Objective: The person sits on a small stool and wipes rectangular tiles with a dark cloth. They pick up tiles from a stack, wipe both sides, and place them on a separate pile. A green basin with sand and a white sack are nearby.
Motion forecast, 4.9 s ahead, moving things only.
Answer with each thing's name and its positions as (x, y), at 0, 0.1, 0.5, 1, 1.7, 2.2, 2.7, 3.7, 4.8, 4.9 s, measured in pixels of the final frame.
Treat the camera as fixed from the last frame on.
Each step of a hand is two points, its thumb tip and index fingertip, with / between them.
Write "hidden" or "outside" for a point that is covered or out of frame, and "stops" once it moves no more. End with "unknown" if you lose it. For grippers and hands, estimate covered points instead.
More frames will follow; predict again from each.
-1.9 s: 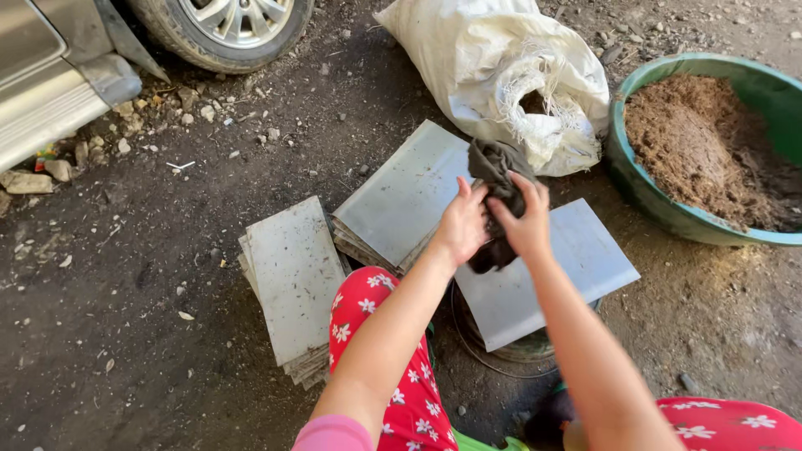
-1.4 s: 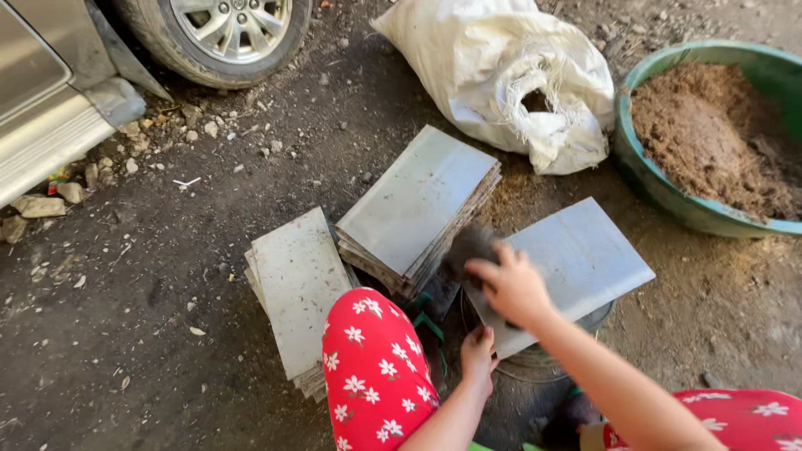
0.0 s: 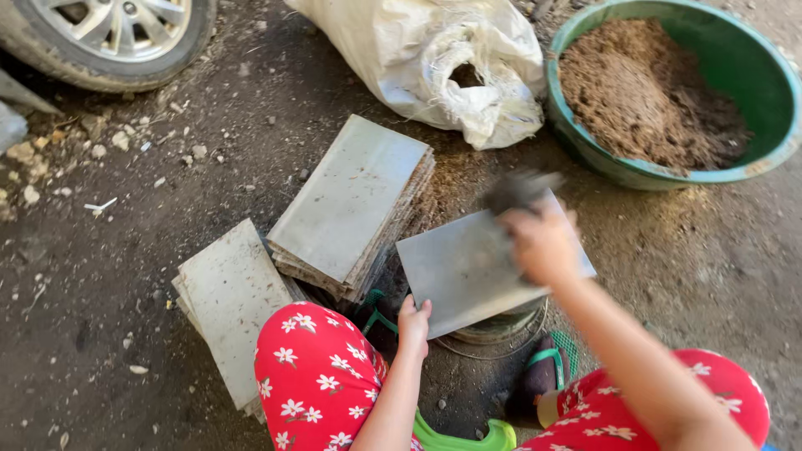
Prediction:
dark cloth: (521, 200) (451, 272) (668, 225) (673, 211) (652, 217) (428, 300) (608, 215) (466, 281) (507, 285) (507, 285)
gray rectangular tile: (493, 263) (492, 259) (485, 273) (477, 277) (489, 242) (482, 265) (481, 284) (486, 283) (733, 336) (746, 353)
left hand: (428, 300)/(427, 292) (427, 301)/(425, 293) (475, 355)/(465, 352) (506, 241)/(526, 205) (435, 241)/(399, 223) (418, 321)/(412, 314) (407, 307)/(395, 297) (411, 305)/(404, 298) (440, 248)/(435, 223) (416, 237)/(409, 212)
right hand: (521, 249)/(507, 231) (478, 294)/(459, 283) (660, 218)/(664, 196) (674, 208)/(690, 182) (645, 215)/(657, 189) (422, 335)/(407, 314) (585, 218)/(587, 200) (473, 310)/(462, 301) (767, 409)/(761, 379) (773, 425)/(769, 396)

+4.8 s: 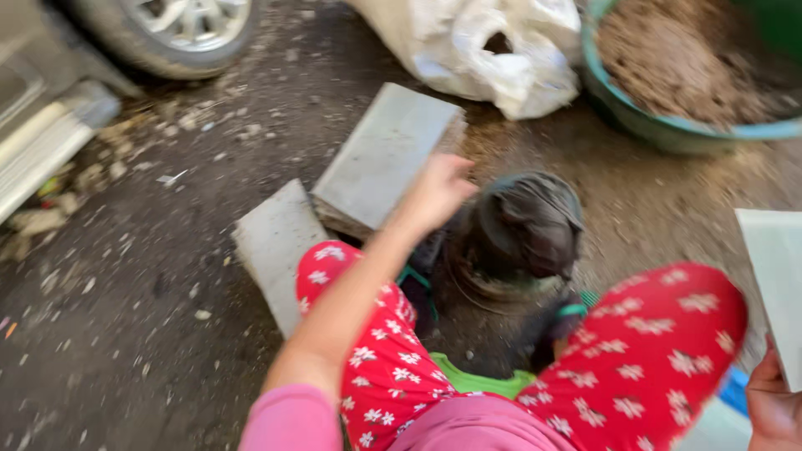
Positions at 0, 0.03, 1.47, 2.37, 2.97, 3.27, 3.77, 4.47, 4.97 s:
dark cloth: (529, 225) (529, 225) (529, 225) (530, 212) (531, 217) (534, 217) (600, 182) (500, 209) (506, 168)
gray rectangular tile: (777, 288) (793, 305) hidden hidden hidden hidden hidden hidden hidden
gray rectangular tile: (385, 155) (385, 155) (385, 155) (386, 153) (396, 62) (409, 80) (445, 98) (514, 241) (520, 238)
left hand: (467, 189)/(463, 167) (445, 180)/(439, 159) (327, 172)/(316, 164) (320, 172)/(314, 183) (314, 16)/(305, 11) (354, 23)/(364, 9) (339, 88)/(338, 86) (426, 234)/(426, 234) (437, 250)/(435, 250)
right hand: outside/(801, 320) outside (599, 232)/(608, 195) (516, 232)/(514, 207) (507, 237)/(513, 204) (507, 235)/(511, 202) (592, 186)/(611, 161) (512, 231)/(502, 215) (515, 203)/(498, 190)

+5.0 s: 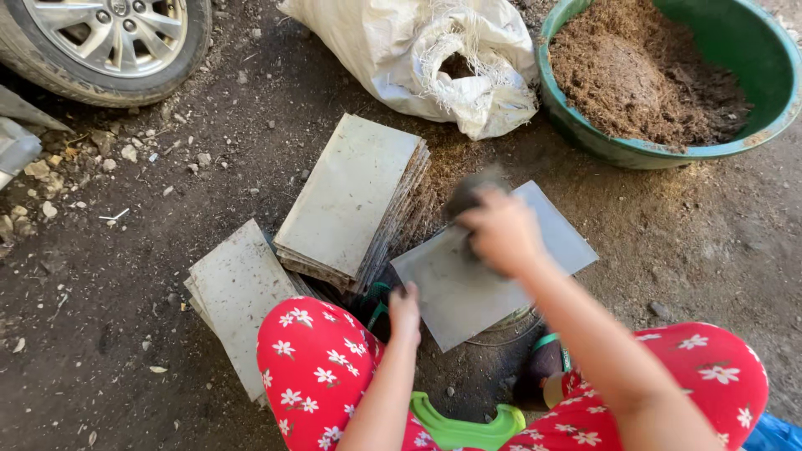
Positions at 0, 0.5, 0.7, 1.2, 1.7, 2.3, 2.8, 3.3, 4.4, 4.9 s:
dark cloth: (476, 207) (617, 178) (465, 205) (647, 230) (650, 203) (655, 210) (473, 227) (640, 228) (476, 268) (646, 198)
gray rectangular tile: (494, 266) (493, 266) (500, 264) (478, 255) (472, 241) (470, 269) (479, 262) (479, 268) (485, 265) (478, 196)
left hand: (410, 283)/(408, 281) (419, 291)/(418, 282) (422, 285)/(420, 276) (422, 294)/(419, 291) (464, 227)/(460, 240) (421, 215)/(410, 194) (405, 286)/(400, 284) (412, 301)/(407, 295) (405, 241)/(402, 248) (395, 205)/(389, 208)
right hand: (487, 240)/(469, 227) (582, 177)/(579, 161) (472, 242)/(458, 233) (643, 204)/(637, 181) (654, 196)/(652, 165) (653, 205)/(653, 175) (474, 262)/(458, 242) (595, 204)/(595, 194) (482, 287)/(471, 277) (644, 199)/(646, 170)

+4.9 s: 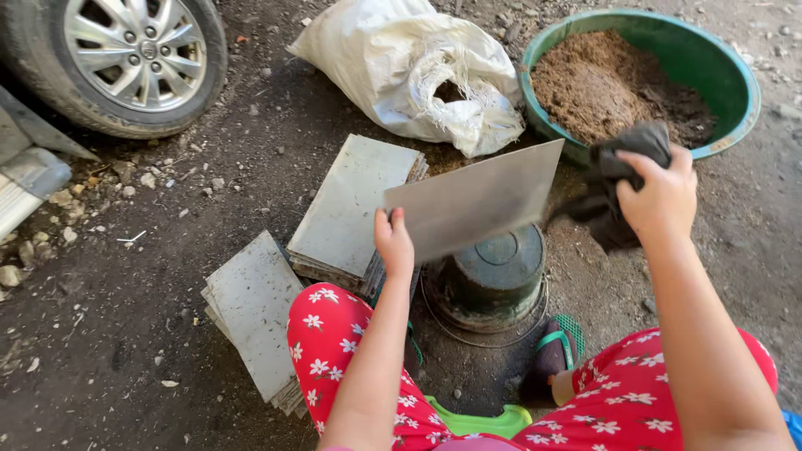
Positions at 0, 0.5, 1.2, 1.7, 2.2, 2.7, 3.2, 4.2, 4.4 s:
dark cloth: (618, 185) (577, 159) (615, 146) (571, 128) (559, 138) (535, 228) (570, 229) (599, 217) (632, 224)
gray rectangular tile: (474, 200) (479, 206) (496, 170) (496, 209) (505, 224) (507, 195) (536, 186) (498, 248) (500, 249)
left hand: (399, 209)/(393, 213) (401, 224)/(399, 226) (414, 232)/(410, 227) (431, 220)/(409, 186) (500, 167)/(485, 120) (491, 155)/(479, 130) (479, 164)/(480, 158) (418, 227)/(413, 232) (425, 252)/(396, 245)
right hand: (618, 189)/(617, 164) (570, 179)/(556, 162) (607, 125)/(607, 94) (536, 135)/(525, 120) (529, 137)/(519, 126) (541, 202)/(548, 172) (580, 213)/(583, 203) (613, 212)/(614, 197) (655, 209)/(654, 197)

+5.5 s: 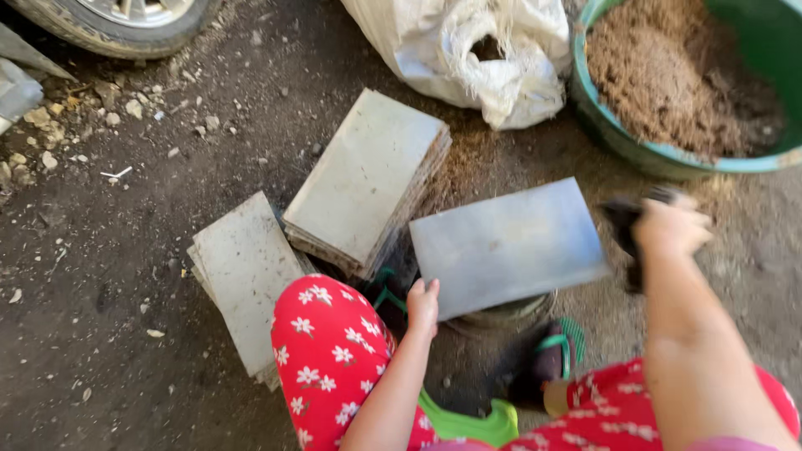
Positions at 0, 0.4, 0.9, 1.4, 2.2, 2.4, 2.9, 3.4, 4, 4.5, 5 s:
dark cloth: (639, 229) (468, 233) (600, 190) (604, 205) (664, 220) (673, 229) (668, 225) (644, 226) (550, 232) (475, 233) (627, 213)
gray rectangular tile: (508, 248) (521, 251) (501, 257) (504, 245) (489, 239) (492, 236) (484, 239) (499, 261) (481, 264) (504, 253) (500, 251)
left hand: (438, 279)/(441, 275) (440, 281)/(425, 264) (442, 289)/(432, 276) (452, 285)/(439, 277) (537, 345)/(537, 347) (479, 239)/(469, 216) (462, 270)/(457, 273) (423, 231)/(399, 224) (412, 284)/(421, 295) (417, 272)/(419, 281) (425, 260)/(423, 263)
right hand: (634, 210)/(646, 199) (461, 254)/(443, 241) (583, 192)/(578, 178) (589, 238)/(575, 216) (678, 213)/(677, 181) (675, 217)/(675, 184) (672, 212)/(672, 180) (640, 214)/(639, 183) (516, 235)/(512, 220) (467, 250)/(452, 239) (636, 189)/(643, 163)

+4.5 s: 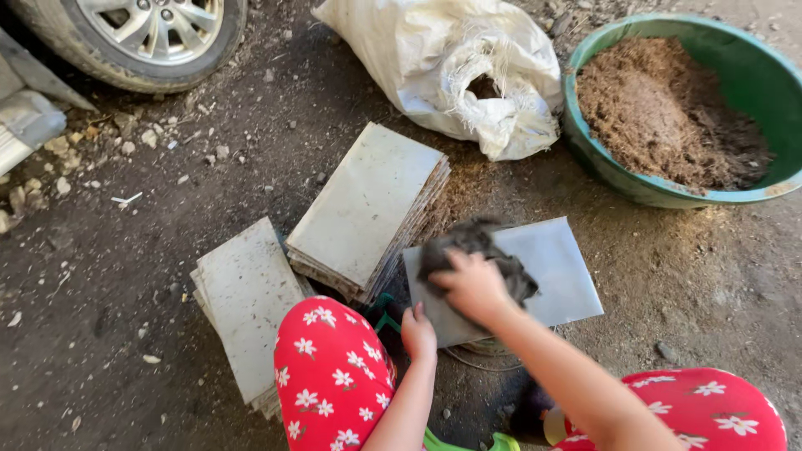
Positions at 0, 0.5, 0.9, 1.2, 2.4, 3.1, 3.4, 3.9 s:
dark cloth: (474, 261) (622, 243) (584, 261) (597, 294) (518, 281) (518, 281) (518, 281) (513, 269)
gray rectangular tile: (504, 282) (499, 280) (423, 149) (477, 246) outside outside hidden hidden
left hand: (417, 301)/(419, 310) (425, 288)/(423, 290) (342, 260)/(336, 255) (398, 289)/(391, 289) (344, 195)/(334, 173) (318, 191)/(309, 188) (296, 207)/(283, 197) (302, 234)/(289, 236)
right hand: (466, 278)/(451, 266) (629, 220)/(634, 195) (596, 251)/(609, 223) (614, 277)/(631, 255) outside unknown

